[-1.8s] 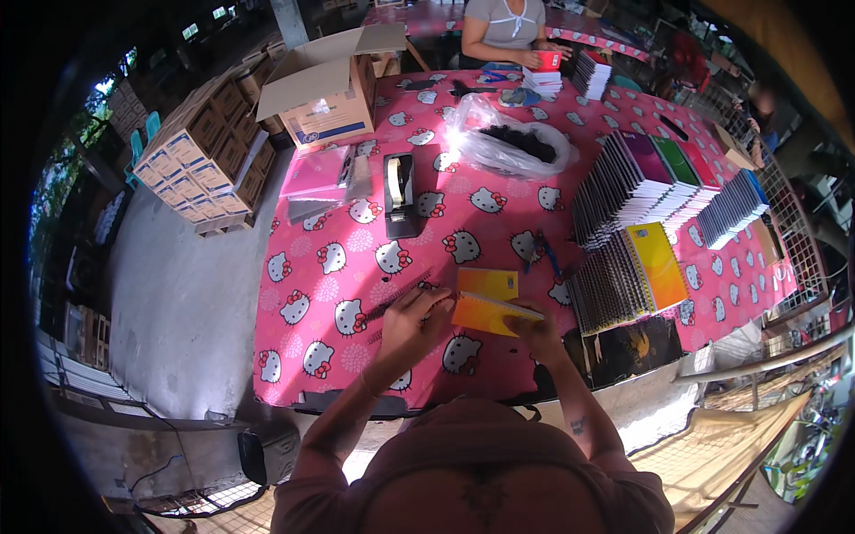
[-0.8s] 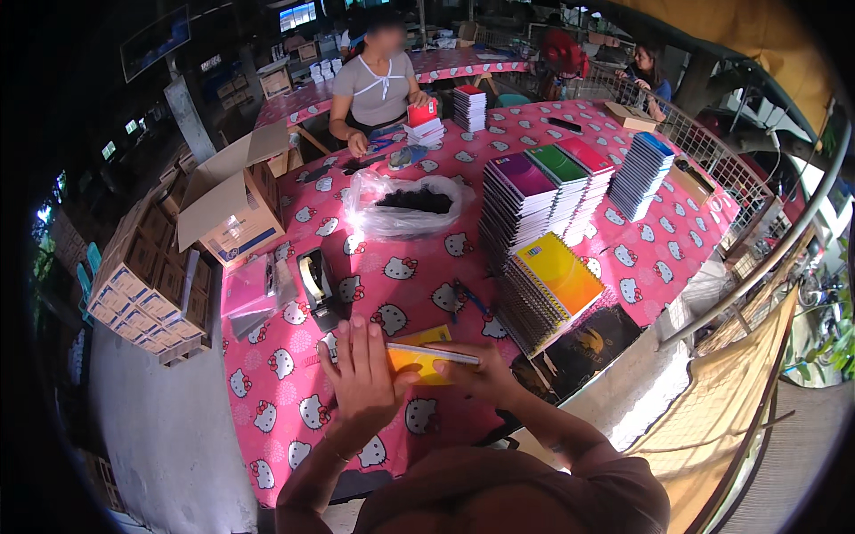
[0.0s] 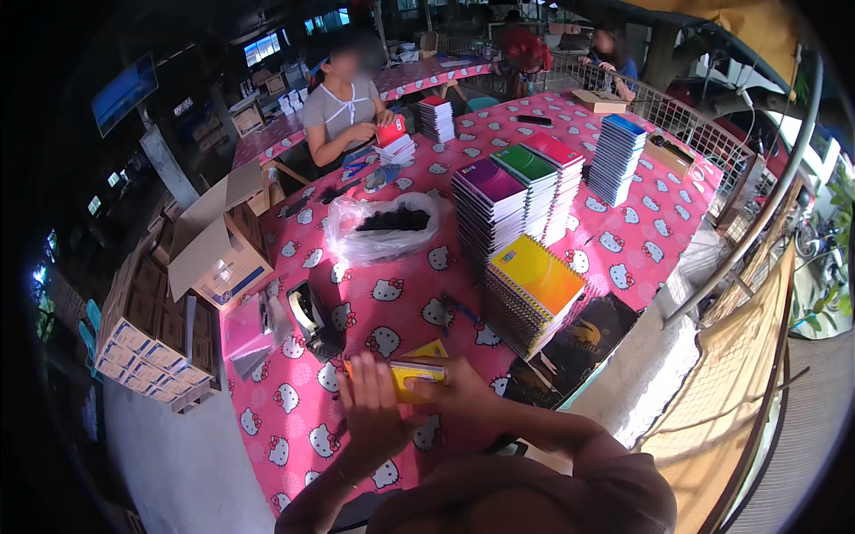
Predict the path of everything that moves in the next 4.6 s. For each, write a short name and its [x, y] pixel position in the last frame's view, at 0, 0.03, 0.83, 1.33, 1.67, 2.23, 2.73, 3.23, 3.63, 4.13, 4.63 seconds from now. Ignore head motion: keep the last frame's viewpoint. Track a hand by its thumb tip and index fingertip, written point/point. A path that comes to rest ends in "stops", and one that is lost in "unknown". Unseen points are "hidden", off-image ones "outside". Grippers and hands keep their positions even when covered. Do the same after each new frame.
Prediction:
yellow-orange notebook: [401, 379] [399, 376] [387, 382] [393, 374] [408, 379] [459, 385] [534, 275] stops
yellow-orange notebook: [425, 354] [425, 354] [425, 354] [425, 354] [425, 354] [425, 354] [425, 354] [450, 400] [471, 452] [454, 448] [437, 427]
black spiral binding coil: [381, 362] [379, 359] [374, 367] [376, 362] [410, 369] [469, 329] [516, 294] [524, 289] stops
left hand: [388, 371]/[333, 330] [386, 369]/[331, 328] [440, 418]/[399, 362] [439, 400]/[411, 358] [424, 381]/[419, 364] [493, 380]/[498, 362] [518, 314]/[535, 298] [457, 428]/[448, 393] [475, 472]/[468, 445] [424, 417]/[418, 404] [418, 413]/[409, 400]
right hand: [409, 391]/[397, 371] [409, 389]/[396, 370] [404, 387]/[390, 356] [415, 382]/[405, 329] [422, 389]/[410, 333] [520, 368]/[525, 357] [558, 319]/[568, 265] [501, 423]/[486, 401] [501, 454]/[483, 449] [459, 434]/[448, 406] [468, 420]/[460, 412]

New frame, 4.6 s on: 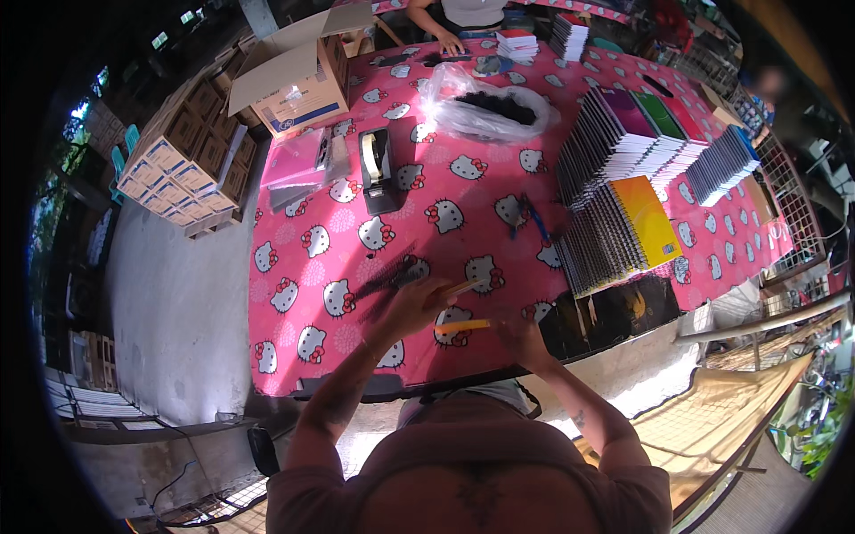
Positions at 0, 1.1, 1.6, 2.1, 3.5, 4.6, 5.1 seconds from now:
yellow-orange notebook: [464, 324] [463, 272] [472, 270] [472, 271] [475, 260] [470, 255] [467, 262]
black spiral binding coil: hidden hidden [387, 255] [410, 259] [447, 234] stops
left hand: [452, 302]/[448, 284] [429, 277]/[430, 256] [409, 257]/[405, 246] [417, 264]/[416, 253] [476, 293]/[453, 239] [495, 288]/[474, 222] [509, 325]/[491, 252]
right hand: [495, 330]/[492, 318] [471, 273]/[472, 262] [484, 272]/[481, 260] [486, 272]/[482, 259] [482, 269]/[481, 248] [478, 266]/[480, 236] [483, 267]/[496, 221]

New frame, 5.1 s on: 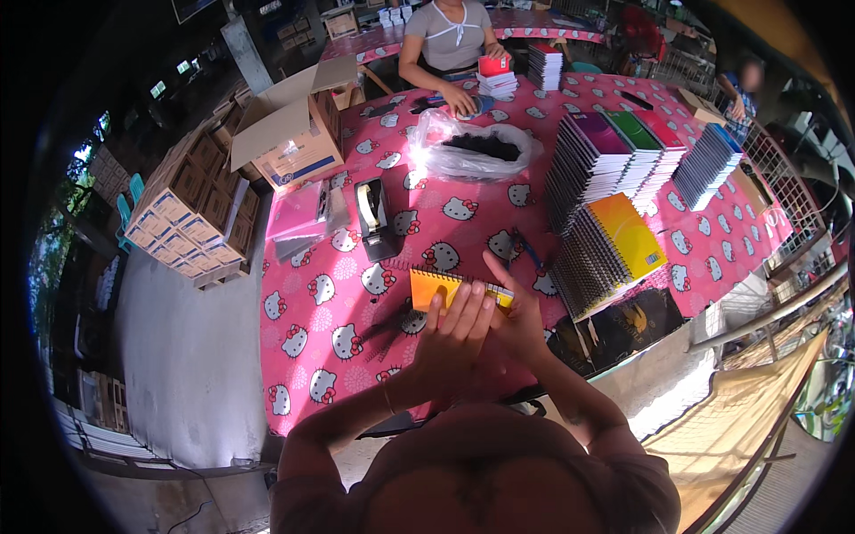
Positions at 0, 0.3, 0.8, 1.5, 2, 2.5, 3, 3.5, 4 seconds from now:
yellow-orange notebook: [460, 295] [462, 301] [490, 320] [654, 221] [627, 235] [622, 238] stops
black spiral binding coil: [441, 274] [456, 289] [496, 318] [660, 236] [645, 231] [641, 229] [634, 230] stops
blue-handled pliers: [522, 247] [522, 247] [522, 247] [522, 247] [522, 247] [522, 247] [522, 247] [509, 253] [440, 325]
left hand: [505, 350]/[481, 284] [498, 333]/[492, 292] [499, 330]/[500, 313] [668, 212]/[664, 188] [605, 202]/[593, 176] [598, 226]/[570, 220] [553, 265]/[573, 257] [518, 267]/[508, 247] [438, 344]/[425, 316]
right hand: [477, 300]/[485, 255] [481, 310]/[499, 253] [522, 330]/[519, 302] [669, 236]/[677, 197] [633, 224]/[626, 204] [642, 207]/[617, 197] [605, 248]/[587, 250] [599, 246]/[583, 247] [666, 266]/[655, 259]

